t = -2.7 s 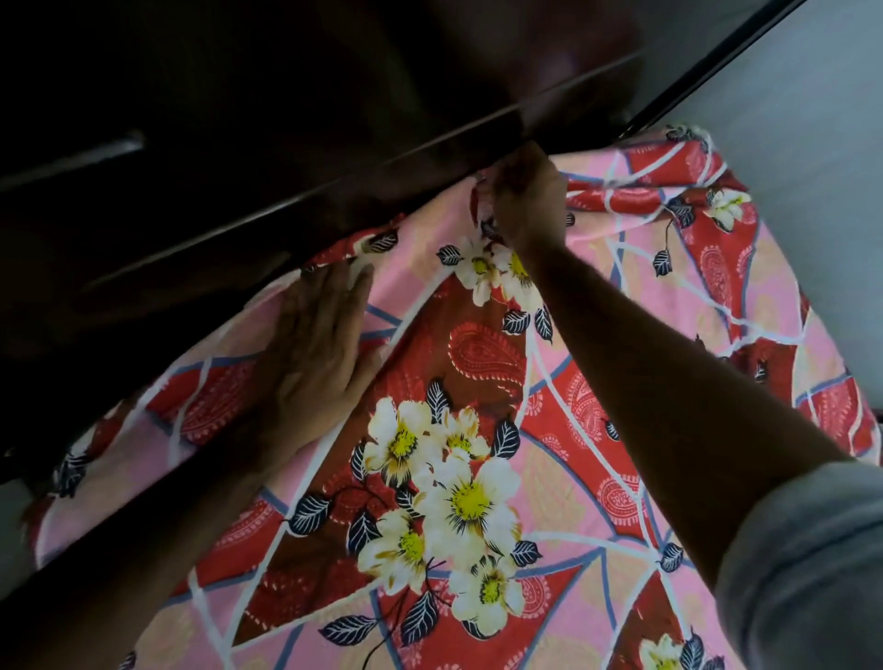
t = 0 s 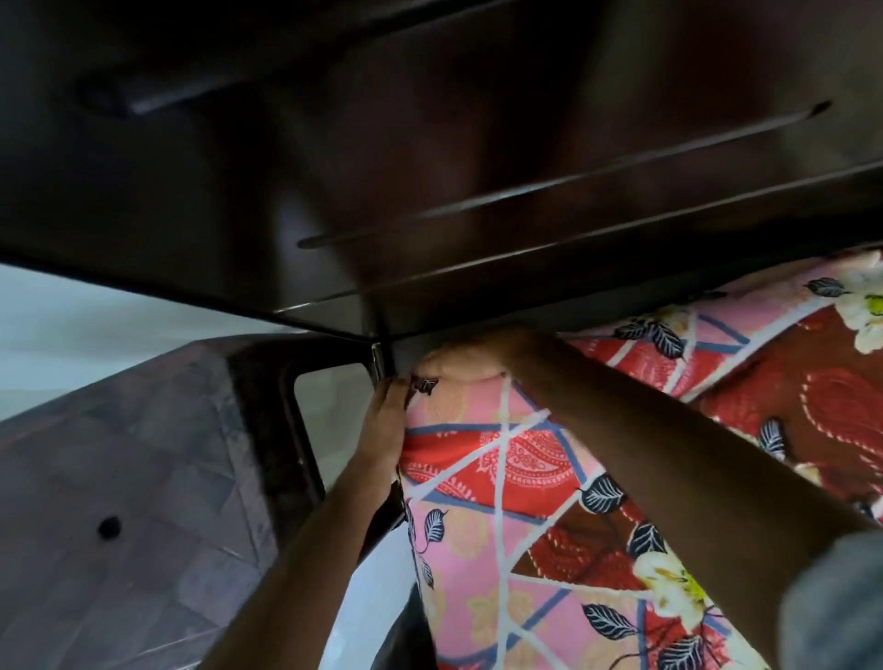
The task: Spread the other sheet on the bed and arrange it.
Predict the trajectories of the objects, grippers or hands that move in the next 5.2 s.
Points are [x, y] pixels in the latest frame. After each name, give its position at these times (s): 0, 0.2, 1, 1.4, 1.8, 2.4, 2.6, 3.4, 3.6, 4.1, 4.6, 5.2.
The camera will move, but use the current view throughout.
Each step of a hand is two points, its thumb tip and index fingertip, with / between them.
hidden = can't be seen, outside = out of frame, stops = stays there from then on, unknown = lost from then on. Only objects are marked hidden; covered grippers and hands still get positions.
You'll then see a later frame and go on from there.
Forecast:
pink and red floral bedsheet: [579, 525] [562, 522] outside outside outside outside outside outside outside outside outside outside
left hand: [410, 371]/[424, 383] [400, 381]/[427, 397] [548, 338]/[544, 325] [857, 302]/[797, 278] [838, 312]/[851, 256] [832, 374]/outside [821, 401]/outside outside outside outside outside outside

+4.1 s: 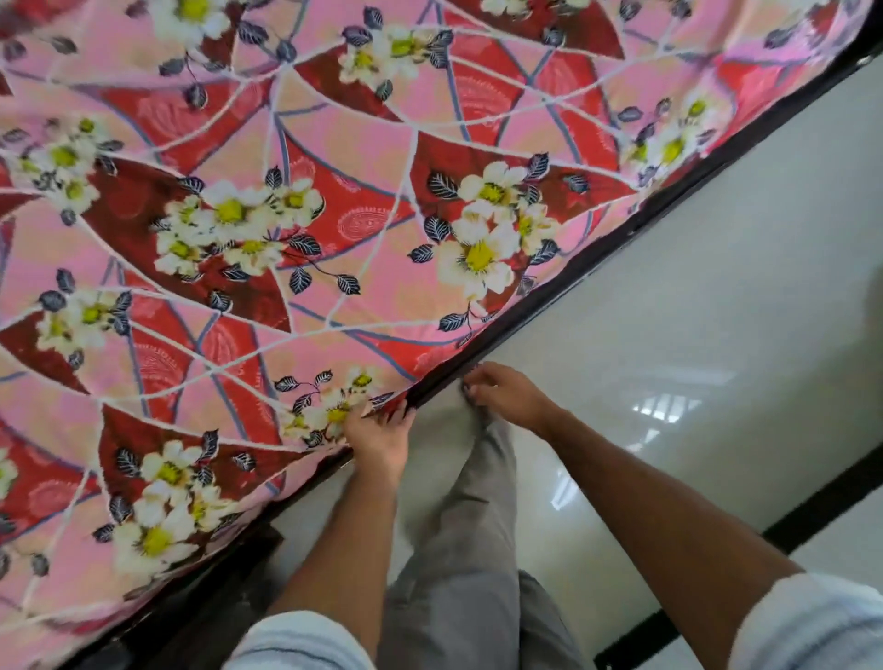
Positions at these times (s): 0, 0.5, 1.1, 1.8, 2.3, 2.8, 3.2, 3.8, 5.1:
pink and red floral bedsheet: [290, 249] [382, 218] [409, 70] stops
left hand: [371, 402]/[390, 391] [375, 406]/[388, 403] [720, 132]/[712, 113] outside outside outside outside outside outside
right hand: [479, 394]/[471, 386] [507, 319]/[503, 323] outside outside outside outside outside outside outside

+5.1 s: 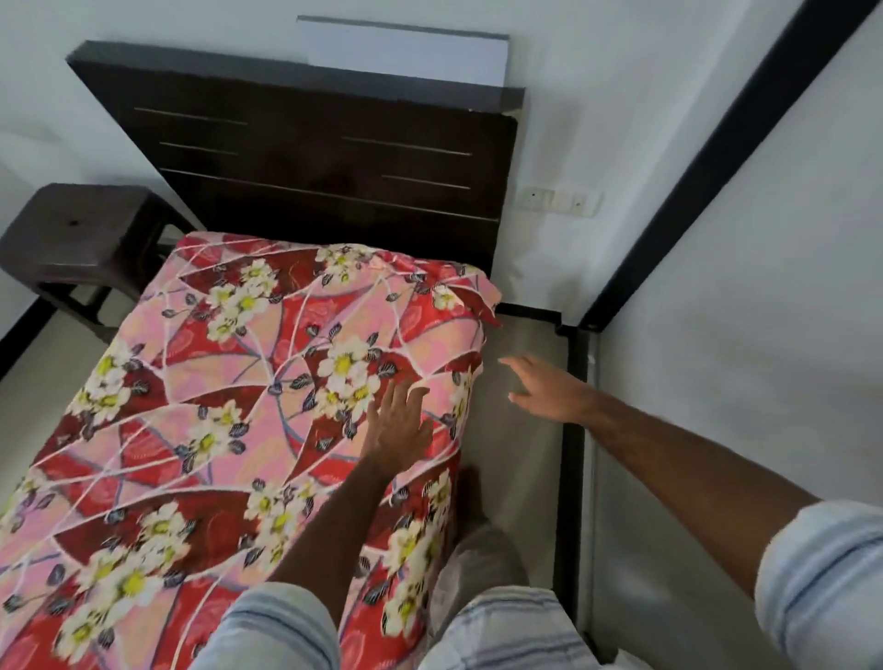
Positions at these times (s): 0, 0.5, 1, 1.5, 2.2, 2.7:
pink and red floral bedsheet: [248, 442] [248, 442] [350, 292] [357, 298] [348, 287] [351, 286]
left hand: [429, 421]/[423, 394] [443, 301]/[434, 291] [440, 288]/[424, 279] [445, 282]/[436, 258] [431, 283]/[430, 264] [443, 257]/[433, 268]
right hand: [508, 395]/[504, 358] [483, 279]/[478, 276] [469, 247]/[471, 253] [454, 266]/[454, 253] [458, 234]/[460, 236] [448, 263]/[445, 261]

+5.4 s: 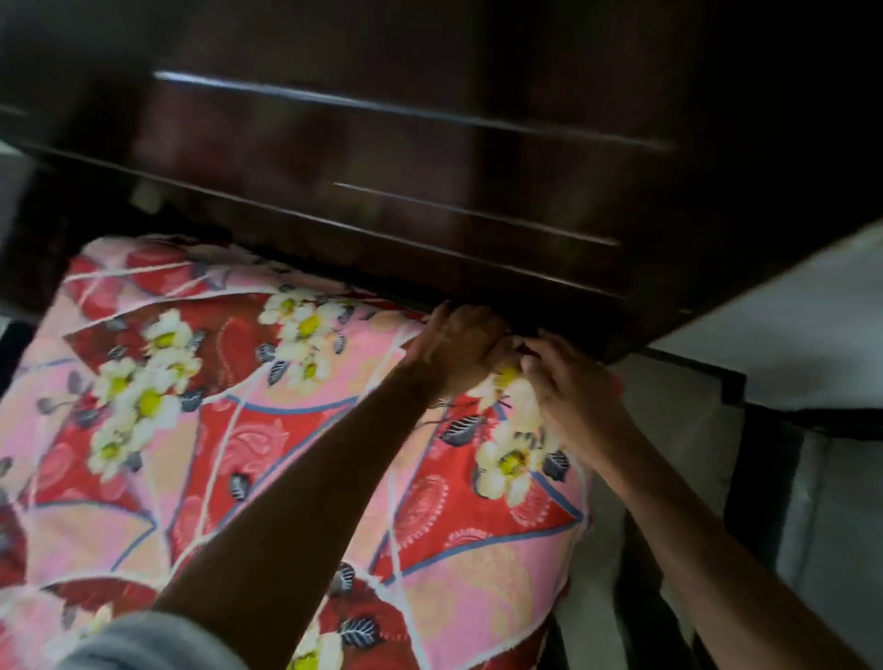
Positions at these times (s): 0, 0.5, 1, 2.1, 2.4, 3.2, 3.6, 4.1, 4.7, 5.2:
pink and red floral bedsheet: [276, 456] [249, 480] [246, 480] [277, 499] [277, 499] [371, 516] [404, 525] [390, 520] [385, 512] [387, 501]
left hand: [518, 347]/[503, 338] [300, 374]/[289, 333] [295, 362]/[278, 323] [204, 378]/[171, 357] [237, 396]/[205, 366] [505, 441]/[515, 385] [607, 427]/[604, 394] [630, 453]/[645, 415] [584, 549]/[592, 518] [570, 536]/[568, 502]
right hand: [526, 363]/[526, 345] [310, 304]/[341, 319] [335, 299]/[354, 322] [236, 334]/[209, 299] [321, 342]/[320, 296] [598, 501]/[612, 484] [564, 534]/[564, 559] [579, 531]/[577, 546] [506, 647]/[535, 579] [563, 567]/[574, 528]

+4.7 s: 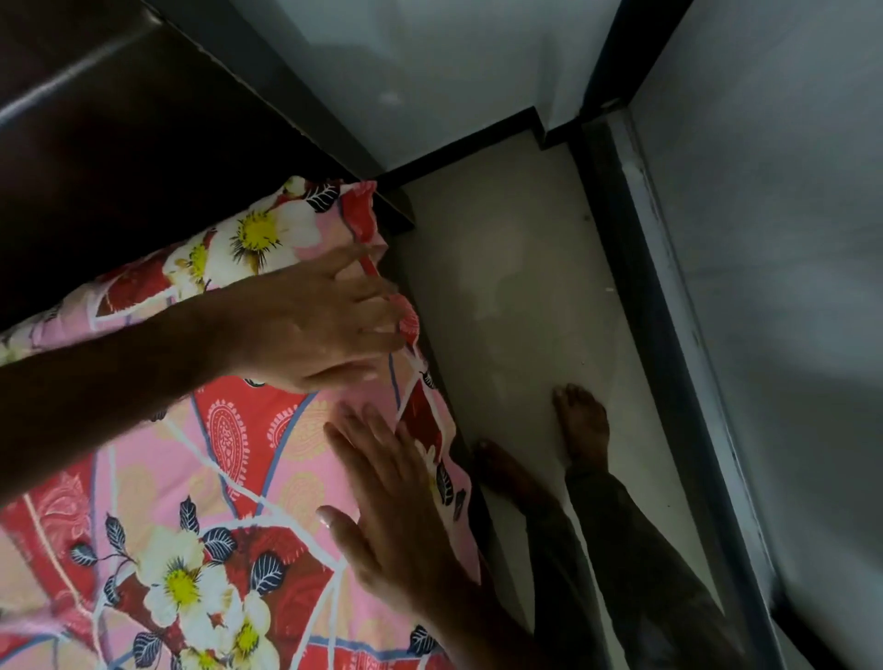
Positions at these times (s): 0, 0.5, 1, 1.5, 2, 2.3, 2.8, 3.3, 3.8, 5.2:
pink and red floral bedsheet: [235, 470] [258, 458] [260, 475] [234, 458] [239, 471] [268, 492] [238, 527] [261, 474] [263, 474] [321, 645]
left hand: [371, 360]/[385, 329] [391, 361]/[391, 333] [395, 352]/[393, 323] [358, 328]/[354, 311] [322, 243]/[313, 210] [342, 228]/[337, 226] [422, 424]/[422, 378] [438, 520]/[435, 478] [448, 515]/[449, 474] outside
right hand: [326, 499]/[330, 422] [374, 391]/[397, 351] [375, 388]/[375, 410] [356, 202]/[339, 177] [314, 198]/[305, 227] [348, 240]/[352, 251] [499, 510]/[497, 470] [445, 532]/[435, 510] [442, 537]/[426, 522] outside

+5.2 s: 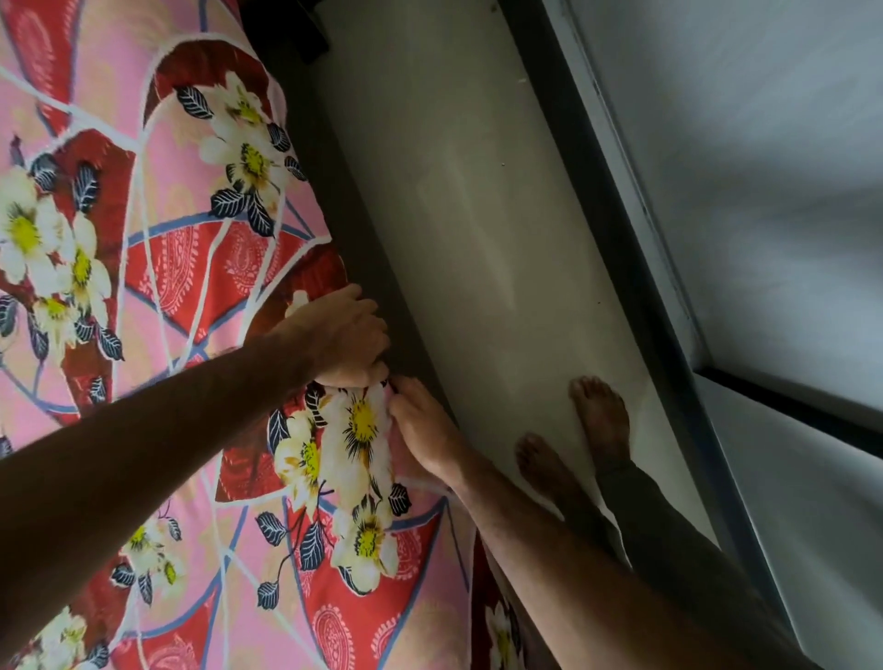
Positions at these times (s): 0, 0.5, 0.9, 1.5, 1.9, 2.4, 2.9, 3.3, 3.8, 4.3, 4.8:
pink and red floral bedsheet: [207, 359] [215, 351] [256, 536] [310, 574] [305, 555] [344, 666] outside outside outside outside outside
left hand: [381, 370]/[364, 350] [390, 367]/[360, 350] [431, 420]/[432, 383] [469, 550]/[449, 513] [475, 543]/[439, 519] [484, 537]/[471, 497] outside outside/[510, 662] outside outside/[573, 669] outside
right hand: [381, 388]/[369, 394] [412, 418]/[409, 384] [546, 482]/[541, 449] [468, 600]/[459, 555] [461, 588]/[451, 582] [591, 600]/[576, 583] outside outside outside outside outside

